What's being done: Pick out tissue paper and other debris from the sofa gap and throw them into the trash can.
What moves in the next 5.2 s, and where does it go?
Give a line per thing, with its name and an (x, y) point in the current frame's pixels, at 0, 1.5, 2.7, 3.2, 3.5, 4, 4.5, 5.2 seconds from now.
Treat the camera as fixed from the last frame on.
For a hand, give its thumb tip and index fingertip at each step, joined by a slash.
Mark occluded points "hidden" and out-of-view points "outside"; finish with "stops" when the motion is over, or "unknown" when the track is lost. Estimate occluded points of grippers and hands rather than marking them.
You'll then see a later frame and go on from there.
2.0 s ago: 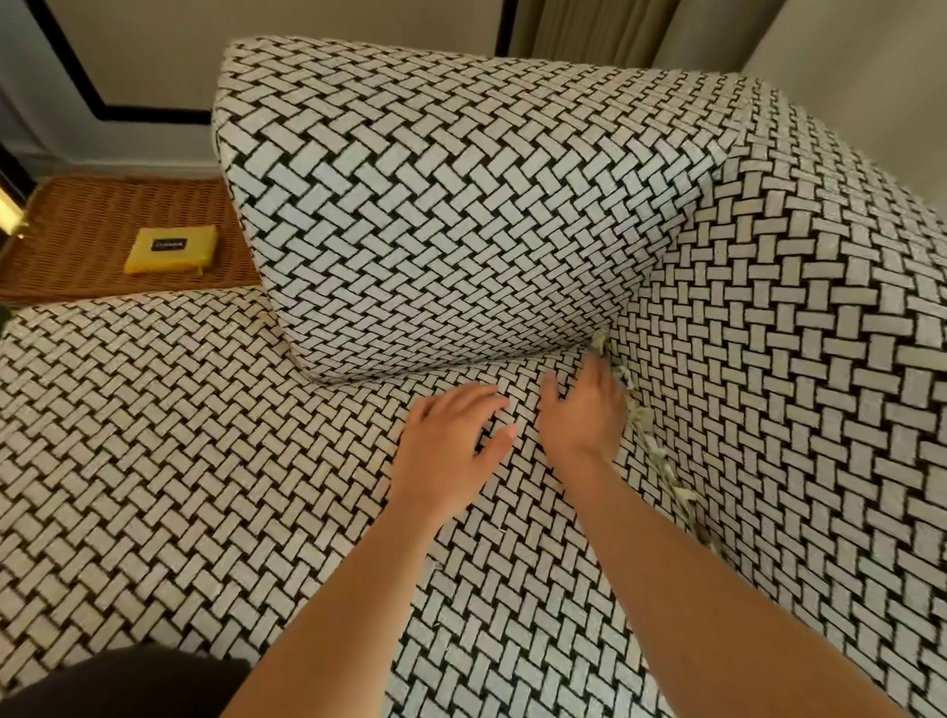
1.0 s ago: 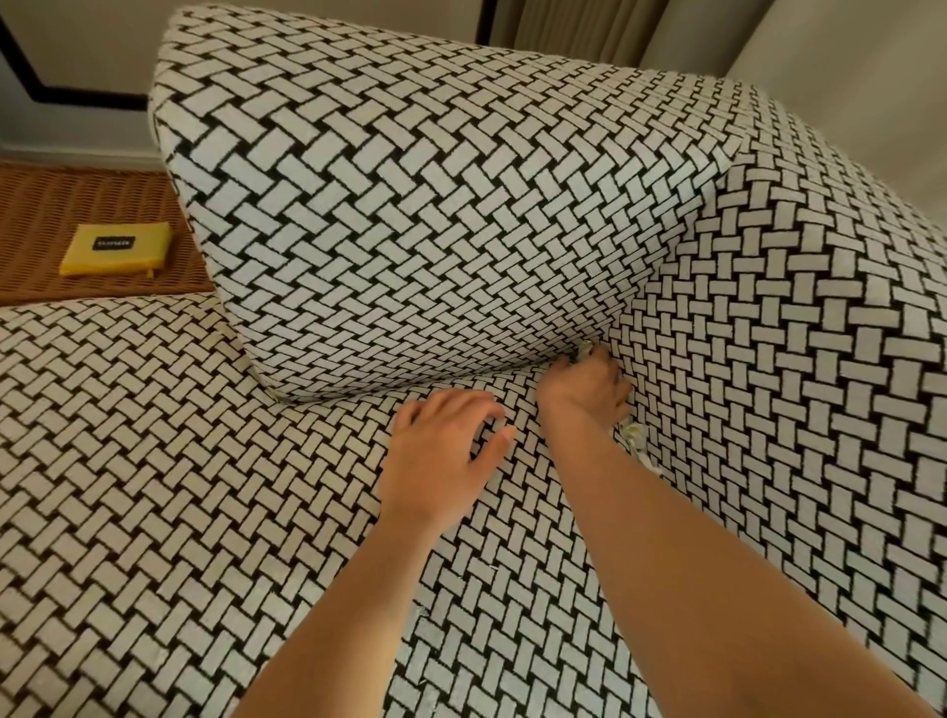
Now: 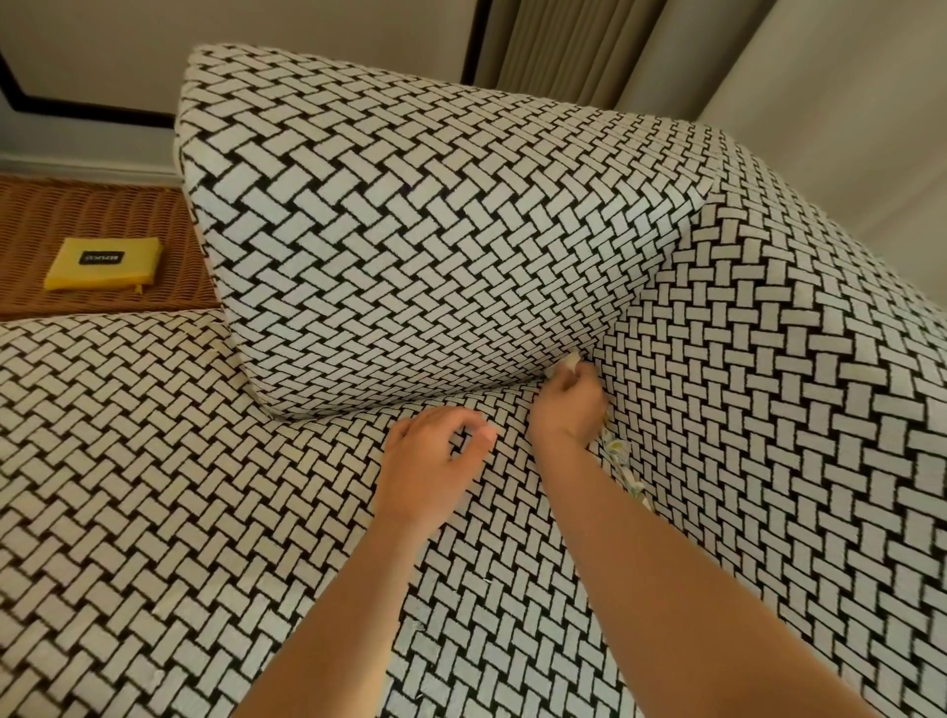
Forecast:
flat white paper scrap: (571, 361) (474, 424) (470, 441) (451, 435) (457, 434) stops
blue-green wrapper: hidden hidden (487, 424) (470, 437) (473, 439) stops
crumpled tissue and plastic scraps: hidden hidden (602, 411) (602, 411) (593, 408) (593, 407) (593, 403) (574, 407)
left hand: (491, 424)/(492, 420) (463, 430)/(480, 455) (492, 423)/(494, 438) (460, 424)/(476, 445) (466, 427)/(477, 457) stops
right hand: (569, 365)/(563, 369) (566, 386)/(576, 376) (489, 454)/(476, 436) (553, 432)/(560, 403) (577, 418)/(605, 388) (592, 413)/(577, 423) (602, 408)/(588, 417) (556, 423)/(552, 424)

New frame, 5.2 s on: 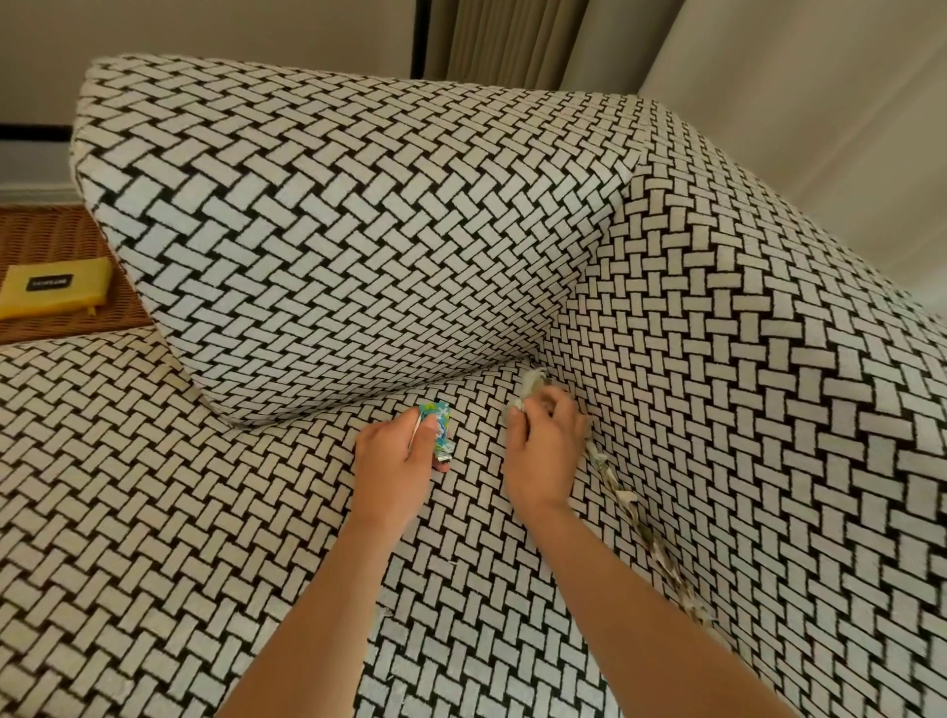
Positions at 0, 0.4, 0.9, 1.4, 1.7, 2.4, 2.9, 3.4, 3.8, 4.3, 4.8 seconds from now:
flat white paper scrap: (414, 429) (413, 431) (415, 434) (417, 431) (417, 432) (418, 431) (420, 431) (408, 428) (394, 514) hidden hidden
blue-green wrapper: (438, 428) (435, 429) (437, 431) (438, 431) (437, 431) (443, 432) (444, 433) (434, 425) (419, 497) (338, 529) outside
crumpled tissue and plastic scraps: (530, 386) (523, 408) (527, 377) (495, 375) (498, 384) (508, 377) (509, 376) (487, 388) (466, 448) (408, 542) outside
left hand: (430, 412)/(439, 442) (430, 416)/(439, 446) (429, 419)/(434, 449) (435, 415)/(440, 449) (432, 418)/(440, 449) (432, 418)/(439, 451) (436, 415)/(442, 446) (427, 414)/(442, 437) (410, 501)/(432, 502) (302, 575)/(337, 559) outside
right hand: (516, 404)/(514, 405) (540, 408)/(524, 432) (522, 395)/(568, 371) (500, 374)/(521, 370) (495, 374)/(506, 393) (502, 381)/(526, 366) (512, 378)/(519, 378) (487, 399)/(494, 401) (462, 463)/(462, 452) (401, 527)/(411, 609) outside

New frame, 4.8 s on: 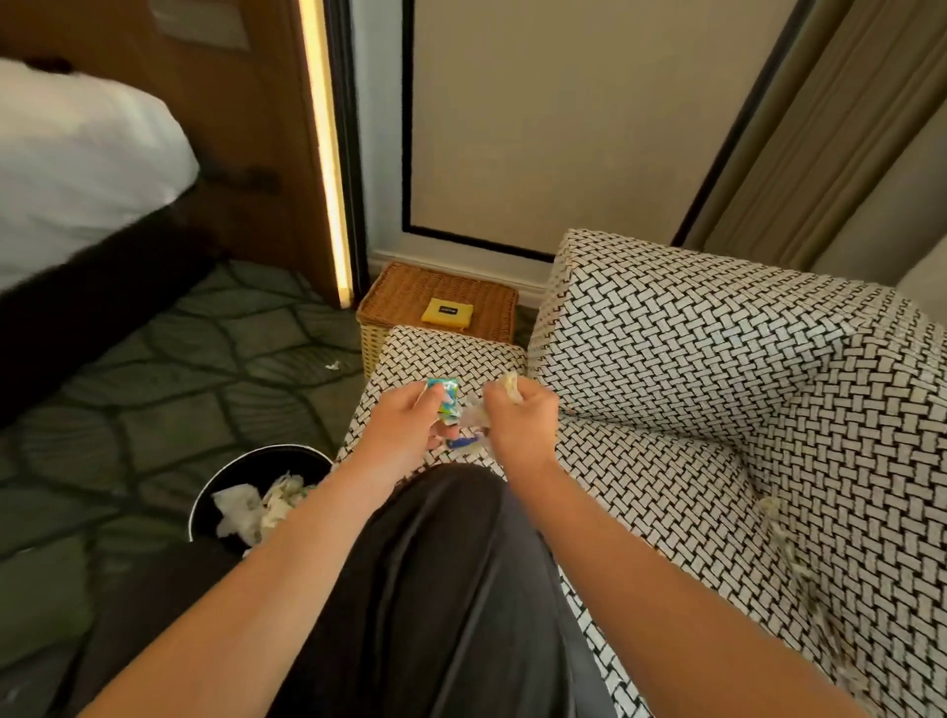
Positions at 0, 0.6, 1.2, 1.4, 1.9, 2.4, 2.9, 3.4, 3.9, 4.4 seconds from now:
blue-green wrapper: (445, 400) (274, 461) (262, 490) (273, 500) (320, 501) (320, 501) hidden hidden hidden hidden
crumpled tissue and plastic scraps: (481, 415) (296, 450) (281, 478) (271, 489) (277, 520) (277, 520) (277, 520) (277, 520) hidden hidden
left hand: (439, 381)/(456, 389) (257, 447)/(260, 466) (245, 473)/(241, 494) (252, 484)/(248, 502) (249, 470)/(258, 477) (300, 448)/(306, 457) (513, 464)/(516, 466) (655, 525)/(648, 524) (690, 556)/(682, 508) (697, 539)/(691, 510)
right hand: (488, 391)/(490, 409) (298, 403)/(303, 432) (277, 443)/(281, 457) (268, 464)/(276, 468) (287, 450)/(277, 454) (340, 427)/(333, 433) (533, 468)/(521, 467) (748, 579)/(764, 554) (761, 529)/(778, 518) (768, 504)/(763, 502)

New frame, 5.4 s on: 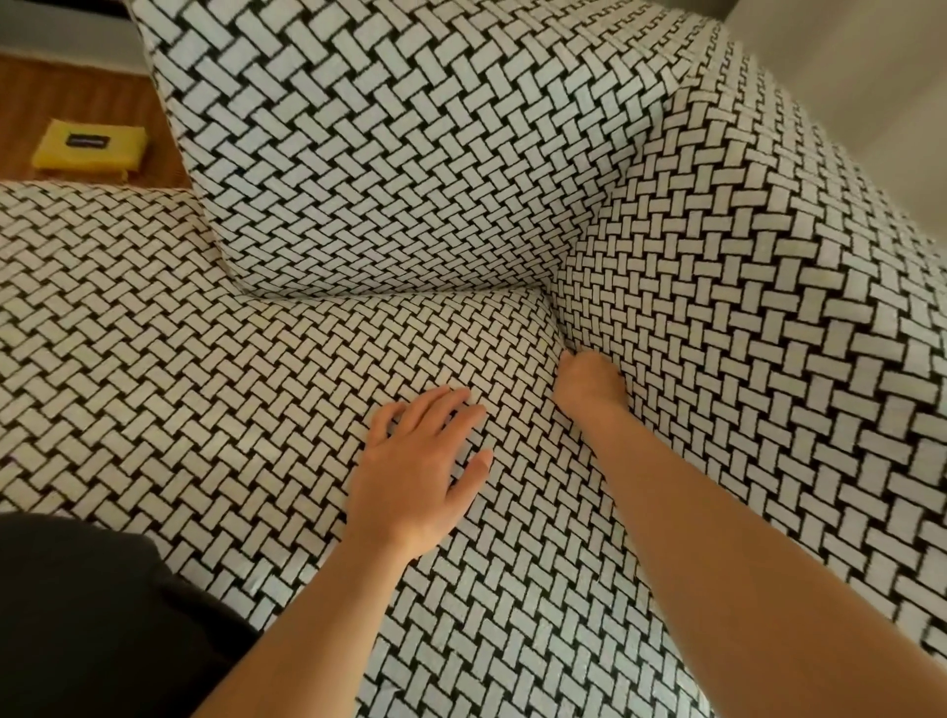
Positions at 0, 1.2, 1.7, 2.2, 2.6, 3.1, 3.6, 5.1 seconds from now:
crumpled white wrapper with colored spots: hidden (550, 405) (478, 494) (450, 527) (458, 523) (466, 515) (467, 515) outside
white tissue piece: hidden hidden hidden (629, 458) (608, 428) (604, 416) (605, 416) outside
left hand: (486, 446)/(479, 409) (481, 438)/(485, 404) (474, 480)/(498, 462) (430, 487)/(455, 503) (434, 485)/(461, 501) (441, 477)/(466, 482) (452, 476)/(478, 483) outside
right hand: (574, 353)/(574, 369) (517, 414)/(519, 438) (525, 460)/(498, 545) (527, 491)/(507, 481) (596, 443)/(602, 439) (587, 440)/(582, 443) (605, 423)/(588, 429) outside

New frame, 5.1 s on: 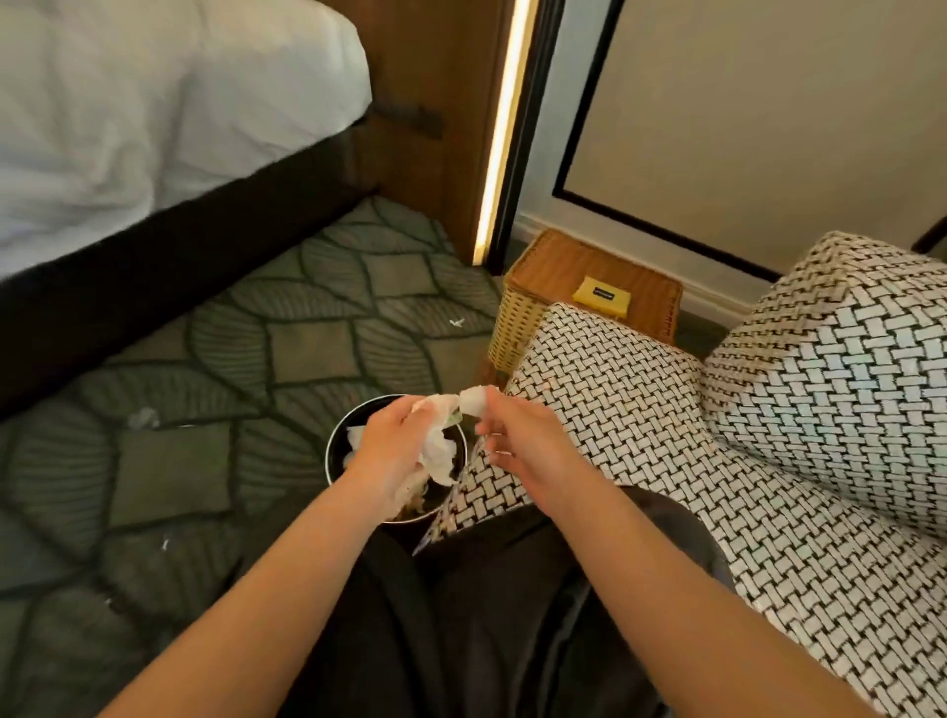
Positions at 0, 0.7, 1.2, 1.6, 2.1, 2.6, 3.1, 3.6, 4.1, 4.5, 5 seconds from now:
crumpled white wrapper with colored spots: (435, 437) (392, 440) (420, 458) stops
white tissue piece: (472, 401) (418, 433) (418, 433) hidden hidden hidden hidden hidden hidden hidden hidden
small white paper scrap: hidden hidden hidden hidden hidden hidden outside outside outside (927, 707) outside
left hand: (435, 406)/(447, 407) (374, 404)/(380, 402) (404, 408)/(413, 416) (517, 407)/(534, 423) (891, 589)/(903, 615) (912, 682)/(896, 708) (887, 647)/(898, 674) (886, 634)/(895, 656) (880, 634)/(895, 656) (938, 707)/outside outside
right hand: (483, 393)/(469, 414) (419, 407)/(414, 416) (435, 408)/(427, 418) (559, 412)/(543, 413) (854, 579)/(824, 570) outside outside outside outside (931, 717)/(922, 715) outside

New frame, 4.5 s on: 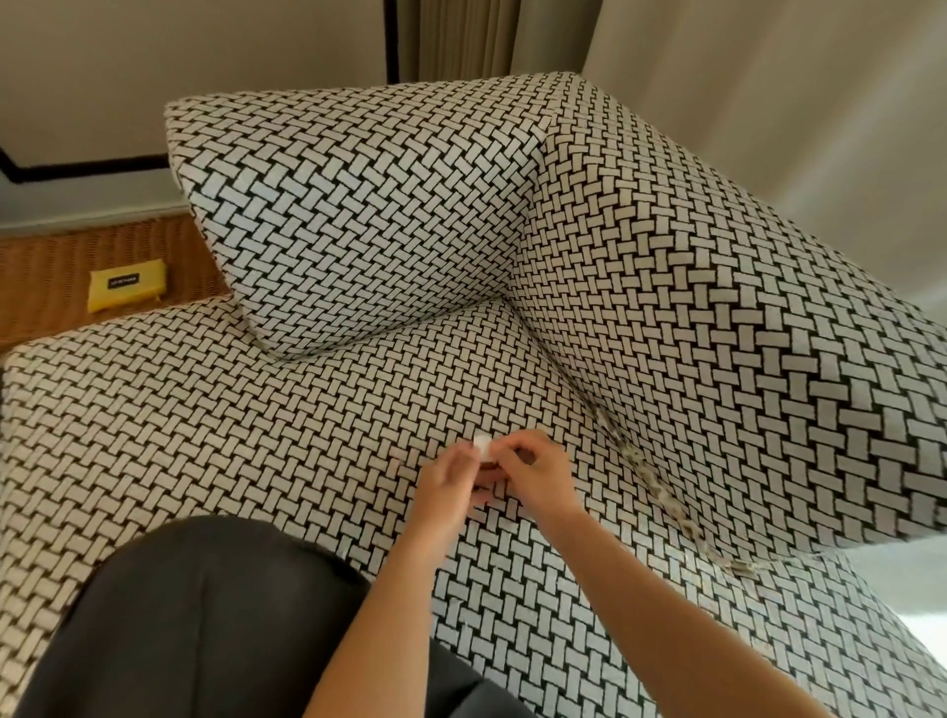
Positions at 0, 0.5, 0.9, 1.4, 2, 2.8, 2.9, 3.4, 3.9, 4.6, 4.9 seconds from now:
small white paper scrap: (482, 447) (496, 492) (507, 531) (511, 532) (507, 531) (499, 516) (480, 510) (100, 533) outside outside outside
beige translucent scrap: hidden (629, 460) hidden hidden hidden (572, 433) (527, 441) (144, 489) outside outside outside
left hand: (480, 445)/(495, 447) (499, 510)/(511, 529) (499, 524)/(516, 535) (500, 528)/(516, 535) (498, 522)/(514, 533) (491, 512)/(510, 520) (471, 494)/(488, 498) (83, 496)/(109, 492) outside outside outside
right hand: (493, 446)/(486, 452) (569, 480)/(575, 457) (591, 430)/(594, 438) (608, 427)/(608, 432) (608, 428)/(608, 434) (560, 422)/(563, 453) (522, 429)/(515, 448) (178, 446)/(188, 488) outside outside (13, 678)/(37, 667)

